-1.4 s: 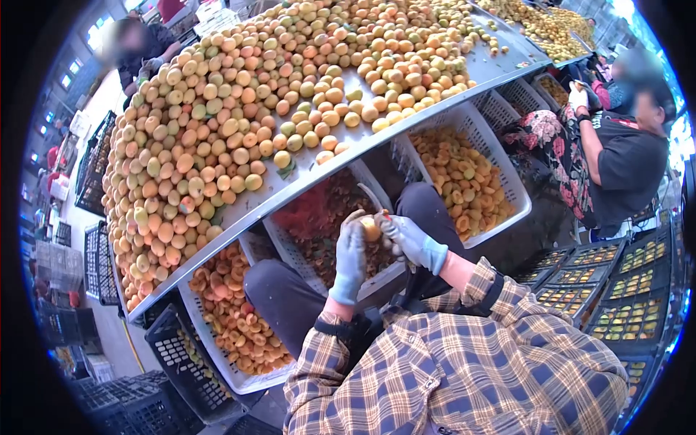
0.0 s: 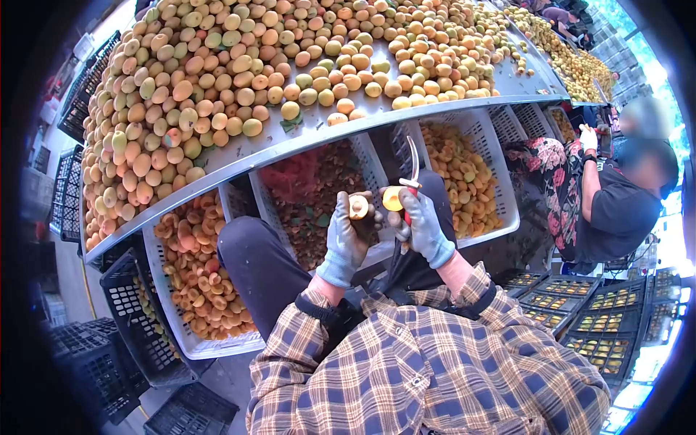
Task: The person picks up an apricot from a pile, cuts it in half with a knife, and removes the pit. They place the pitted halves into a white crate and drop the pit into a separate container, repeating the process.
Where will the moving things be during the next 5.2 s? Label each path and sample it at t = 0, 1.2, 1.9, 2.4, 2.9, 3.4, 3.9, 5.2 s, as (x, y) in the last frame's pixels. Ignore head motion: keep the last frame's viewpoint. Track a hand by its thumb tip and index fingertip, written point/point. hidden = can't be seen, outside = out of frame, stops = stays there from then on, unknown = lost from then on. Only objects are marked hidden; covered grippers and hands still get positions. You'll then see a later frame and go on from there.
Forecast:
red-handled curved knife: (412, 183) (363, 193) (373, 189) (370, 190) (363, 185) (393, 192) (373, 226) (364, 222)
apricot: (375, 202) (363, 211) (364, 220) hidden hidden hidden hidden hidden
apricot: (337, 120) (337, 120) (337, 120) (337, 120) (340, 119) (342, 176) (353, 203) (356, 211)
left hand: (339, 195)/(368, 197) (352, 205)/(359, 197) (351, 200)/(363, 197) (183, 248)/(174, 242) (351, 117)/(338, 116) (326, 174)/(344, 162) (333, 198)/(359, 196) (339, 203)/(362, 203)
right hand: (404, 190)/(386, 194) (370, 214)/(376, 204) (369, 208)/(377, 195) (366, 209)/(372, 193) (366, 197)/(365, 189) (397, 205)/(385, 212) (376, 235)/(375, 240) (367, 229)/(368, 232)

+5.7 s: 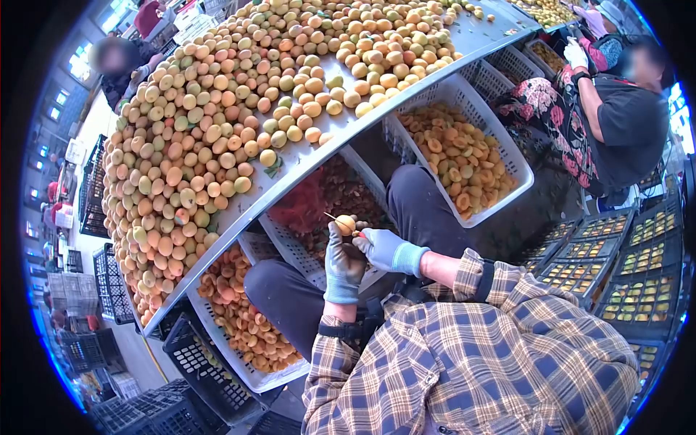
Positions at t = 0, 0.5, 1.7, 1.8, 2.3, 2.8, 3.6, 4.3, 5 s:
red-handled curved knife: (353, 232) (356, 238) (380, 196) (372, 197) (361, 223) (363, 229) (359, 219) (365, 247) (370, 210)
apricot: (345, 225) (346, 232) (356, 232) (358, 232) (351, 231) (351, 234) (354, 231) (366, 240) (357, 232)
left hand: (328, 225)/(351, 218) (327, 229)/(356, 227) (360, 240)/(350, 217) (363, 240)/(352, 217) (353, 238)/(348, 213) (352, 236)/(347, 217) (349, 237)/(349, 218) (364, 244)/(373, 238) (354, 236)/(352, 220)
right hand: (354, 240)/(360, 244) (356, 247)/(365, 249) (370, 214)/(362, 208) (366, 216)/(356, 215) (363, 233)/(365, 247) (364, 234)/(371, 254) (360, 241)/(359, 214) (367, 257)/(361, 232) (361, 227)/(354, 223)

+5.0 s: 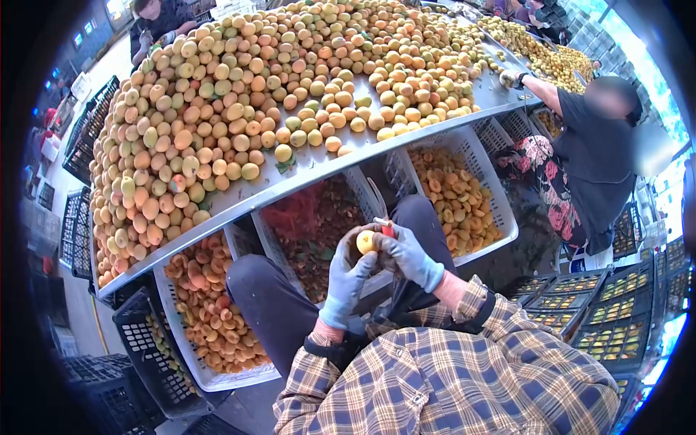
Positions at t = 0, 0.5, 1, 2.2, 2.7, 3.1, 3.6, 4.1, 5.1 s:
red-handled curved knife: (386, 224) (389, 237) (384, 246) (386, 236) (380, 267) (385, 227) (394, 216) (369, 268) (338, 165)
apricot: (368, 243) (372, 246) (370, 250) (375, 251) (378, 270) (365, 254) (356, 262) (369, 287) hidden
left hand: (365, 246)/(362, 231) (378, 258)/(370, 232) (377, 259)/(372, 236) (378, 263)/(371, 234) (383, 270)/(388, 258) (348, 252)/(367, 256) (335, 241)/(361, 233) (346, 247)/(375, 270) (279, 157)/(280, 147)
right hand: (375, 237)/(366, 234) (392, 249)/(391, 255) (389, 257)/(388, 267) (377, 250)/(372, 247) (378, 278)/(377, 250) (375, 234)/(366, 242) (380, 227)/(370, 222) (379, 270)/(368, 255) (335, 174)/(326, 180)

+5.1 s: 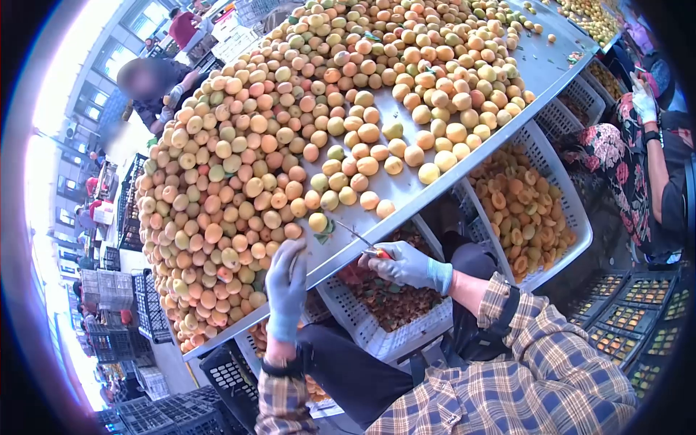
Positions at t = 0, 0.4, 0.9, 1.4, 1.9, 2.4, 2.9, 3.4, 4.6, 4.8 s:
red-handled curved knife: (372, 249) (417, 201) (406, 208) (398, 278) (399, 301) (398, 302) (412, 305) (407, 309) (402, 286) (389, 284)
apricot: hidden hidden (352, 167) (361, 274) (371, 282) (371, 291) (391, 300) (379, 284) (383, 290) (377, 281)
left hand: (304, 258)/(303, 246) (380, 135)/(377, 114) (358, 169)/(351, 153) (347, 280)/(356, 254) (347, 278)/(380, 271) (351, 295)/(373, 273) (377, 303)/(396, 279) (360, 283)/(385, 271) (376, 294)/(383, 274) (372, 282)/(373, 266)
right hand: (369, 265)/(362, 268) (405, 210)/(393, 213) (401, 221)/(393, 219) (395, 290)/(393, 290) (397, 316)/(399, 310) (395, 314)/(400, 306) (409, 320)/(413, 320) (404, 323)/(409, 316) (392, 302)/(392, 299) (397, 291)/(405, 287)

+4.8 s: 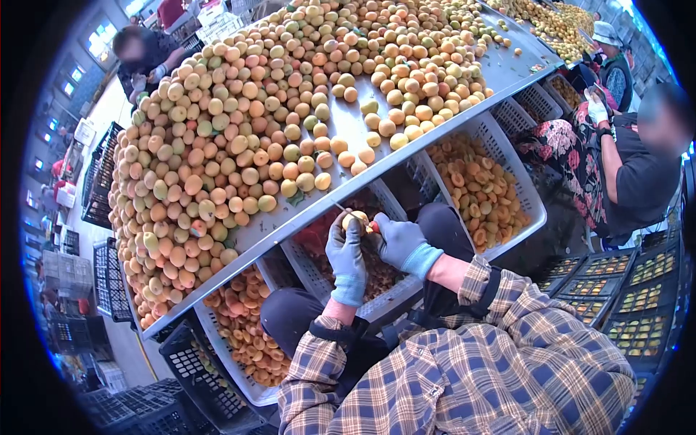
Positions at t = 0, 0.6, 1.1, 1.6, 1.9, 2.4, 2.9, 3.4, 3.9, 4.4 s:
red-handled curved knife: (367, 225) (385, 241) (378, 237) (388, 247) (377, 233) (377, 237) (376, 241) (410, 226) (398, 233) (382, 238)
apricot: (356, 222) (362, 222) (364, 224) (370, 224) (361, 224) (365, 224) (362, 225) (396, 238) (390, 237) (380, 241)
left hand: (352, 221)/(351, 211) (343, 220)/(362, 212) (352, 222)/(365, 214) (357, 222)/(369, 217) (346, 222)/(359, 217) (346, 220)/(373, 221) (343, 222)/(370, 221) (364, 227)/(376, 214) (381, 235)/(390, 230) (366, 232)/(384, 230)
right hand: (374, 231)/(381, 228) (382, 253)/(386, 254) (379, 249)/(384, 246) (385, 257)/(387, 256) (374, 247)/(377, 249) (376, 247)/(381, 246) (376, 248)/(384, 239) (400, 242)/(390, 224) (390, 249)/(389, 222) (385, 251)/(384, 226)

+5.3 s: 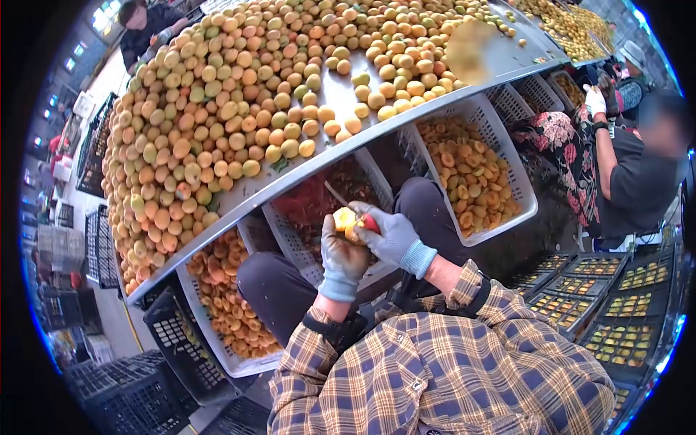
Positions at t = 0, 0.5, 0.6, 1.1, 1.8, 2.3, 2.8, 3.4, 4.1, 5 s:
red-handled curved knife: (360, 216) (391, 197) (391, 198) (398, 197) (382, 198) (371, 222) (360, 229) (355, 237) (368, 199) (376, 216)
apricot: (348, 223) (364, 235) (363, 239) (369, 243) (367, 256) (349, 223) (345, 226) (219, 291) hidden hidden
apricot: hidden hidden hidden hidden hidden hidden hidden hidden (312, 95) (342, 199)
left hand: (326, 217)/(348, 207) (341, 216)/(359, 212) (350, 217)/(368, 216) (359, 223)/(378, 216) (368, 232)/(381, 232) (327, 214)/(346, 208) (322, 218)/(343, 212) (208, 288)/(203, 273) (325, 113)/(332, 102) (335, 209)/(336, 181)
right hand: (358, 230)/(360, 206) (365, 213)/(354, 209) (364, 212)/(353, 210) (373, 207)/(361, 209) (365, 211)/(362, 227) (357, 237)/(366, 216) (359, 233)/(361, 226) (360, 253)/(351, 234) (364, 208)/(363, 211) (380, 226)/(366, 237)

